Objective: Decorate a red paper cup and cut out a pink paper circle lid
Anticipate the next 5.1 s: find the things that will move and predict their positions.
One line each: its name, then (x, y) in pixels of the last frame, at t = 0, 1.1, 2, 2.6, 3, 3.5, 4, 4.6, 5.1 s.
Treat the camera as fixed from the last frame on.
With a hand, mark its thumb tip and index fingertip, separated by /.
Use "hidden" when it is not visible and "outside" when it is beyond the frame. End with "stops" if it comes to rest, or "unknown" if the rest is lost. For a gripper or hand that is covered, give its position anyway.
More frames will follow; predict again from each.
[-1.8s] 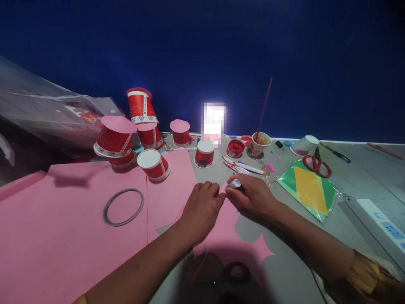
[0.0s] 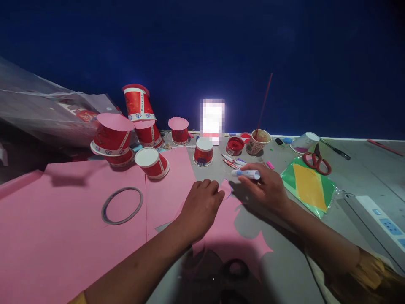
pink paper circle: (225, 188) (225, 186) (215, 173) (225, 192) (223, 194) (225, 199) (227, 210) (225, 201) (225, 202)
white and blue glue stick: (247, 174) (239, 164) (232, 187) hidden hidden hidden hidden hidden (230, 188)
left hand: (219, 197)/(220, 201) (214, 185)/(218, 189) (209, 176)/(206, 176) (223, 188)/(217, 190) (222, 190)/(212, 183) (225, 194)/(219, 183) (231, 198)/(229, 203) (226, 196)/(220, 201) (229, 197)/(221, 202)
right hand: (239, 175)/(238, 172) (243, 170)/(240, 164) (237, 182)/(236, 183) (234, 187)/(237, 196) (232, 191)/(235, 200) (230, 191)/(232, 196) (230, 195)/(232, 201) (231, 192)/(242, 204) (232, 194)/(243, 205)

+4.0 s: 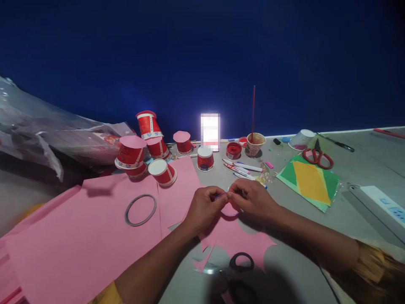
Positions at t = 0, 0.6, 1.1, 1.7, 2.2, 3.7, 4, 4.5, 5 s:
pink paper circle: (229, 208) (227, 200) (227, 200) (227, 201) (227, 202) (226, 204) (226, 204) (227, 201) (229, 210)
left hand: (230, 196)/(230, 201) (226, 195)/(222, 200) (229, 196)/(223, 201) (229, 197)/(224, 202) (228, 196)/(223, 202) (227, 198)/(220, 208) (229, 202)/(222, 207) (232, 201)/(220, 208) (230, 202)/(218, 213)
right hand: (231, 194)/(233, 199) (231, 191)/(242, 202) (233, 193)/(243, 202) (233, 194)/(239, 203) (233, 196)/(238, 205) (233, 198)/(239, 207) (233, 196)/(239, 206) (233, 194)/(241, 204) (229, 195)/(228, 199)

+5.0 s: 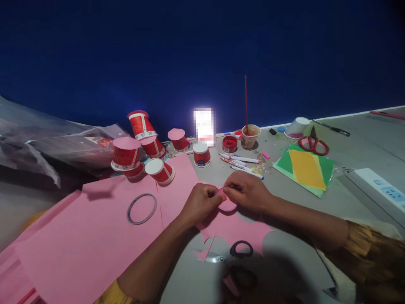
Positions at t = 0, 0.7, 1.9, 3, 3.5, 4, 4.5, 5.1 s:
pink paper circle: (227, 203) (225, 195) (228, 183) (227, 189) (228, 191) (227, 187) (225, 184) (227, 178)
left hand: (227, 195)/(216, 206) (220, 187)/(220, 196) (228, 198)/(224, 172) (230, 190)/(223, 181) (229, 191)/(223, 186) (226, 188)/(221, 178) (223, 184)/(214, 181) (226, 191)/(218, 170)
right hand: (226, 189)/(226, 192) (227, 182)/(228, 190) (235, 175)/(228, 177) (227, 181)/(227, 180) (225, 183)/(226, 183) (227, 177)/(228, 179) (230, 173)/(227, 173) (231, 178)/(228, 182)

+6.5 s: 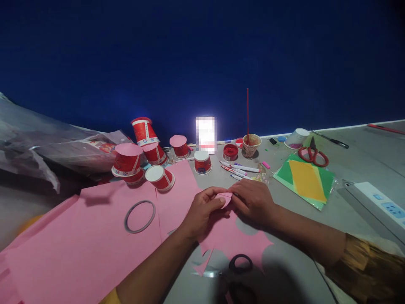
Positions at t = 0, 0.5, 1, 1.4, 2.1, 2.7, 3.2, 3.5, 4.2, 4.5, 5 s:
pink paper circle: (223, 199) (213, 190) (208, 189) (210, 194) (214, 195) (213, 197) (214, 193) (214, 191) (216, 193) (220, 197) (222, 198)
white and blue glue stick: hidden (230, 193) (230, 189) (228, 193) (228, 193) (226, 198) (233, 193) (238, 180) (234, 195) (234, 201) (234, 201)
left hand: (229, 198)/(228, 193) (219, 188)/(216, 189) (215, 189)/(214, 189) (217, 193)/(219, 189) (220, 196)/(224, 195) (220, 199)/(223, 202) (221, 196)/(223, 194) (220, 194)/(220, 189) (208, 182)/(216, 183) (214, 186)/(221, 186) (221, 205)/(227, 193)
right hand: (231, 192)/(228, 196) (235, 193)/(237, 193) (228, 193)/(234, 193) (223, 196)/(232, 197) (228, 193)/(234, 196) (226, 198)/(227, 198) (230, 192)/(231, 193) (236, 181)/(235, 179) (231, 191)/(231, 188) (227, 196)/(229, 196) (232, 196)/(228, 196)

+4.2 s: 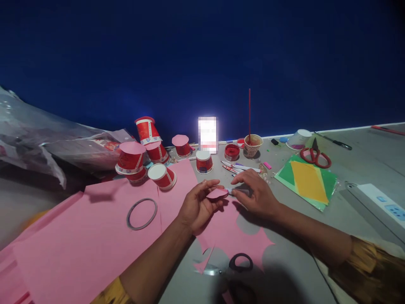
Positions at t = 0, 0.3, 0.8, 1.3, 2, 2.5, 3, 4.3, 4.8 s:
pink paper circle: (217, 193) (221, 196) (223, 197) (225, 198) (226, 199) (224, 193) (215, 188) (216, 193) (216, 193)
left hand: (210, 181)/(218, 182) (215, 185)/(222, 184) (222, 204)/(228, 192) (221, 203)/(227, 191) (224, 196)/(226, 198) (226, 200)/(221, 178) (220, 192)/(220, 187) unknown
right hand: (232, 190)/(232, 187) (228, 195)/(230, 195) (233, 195)/(229, 194) (233, 193)/(231, 197) (227, 197)/(230, 199) (234, 188)/(232, 192) (231, 194)/(233, 195) (229, 203)/(224, 204) unknown

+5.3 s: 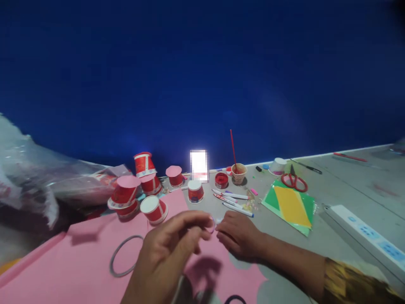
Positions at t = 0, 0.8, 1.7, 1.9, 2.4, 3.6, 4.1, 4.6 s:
pink paper circle: (211, 225) (200, 220) (194, 217) (195, 217) (195, 224) (192, 219) (186, 218) (191, 222)
left hand: (193, 235)/(199, 225) (197, 215)/(193, 225) (197, 216)/(196, 209) (195, 216)/(195, 210) (198, 215)/(196, 211) (188, 211)/(194, 206) (179, 208)/(187, 204) (186, 212)/(192, 204)

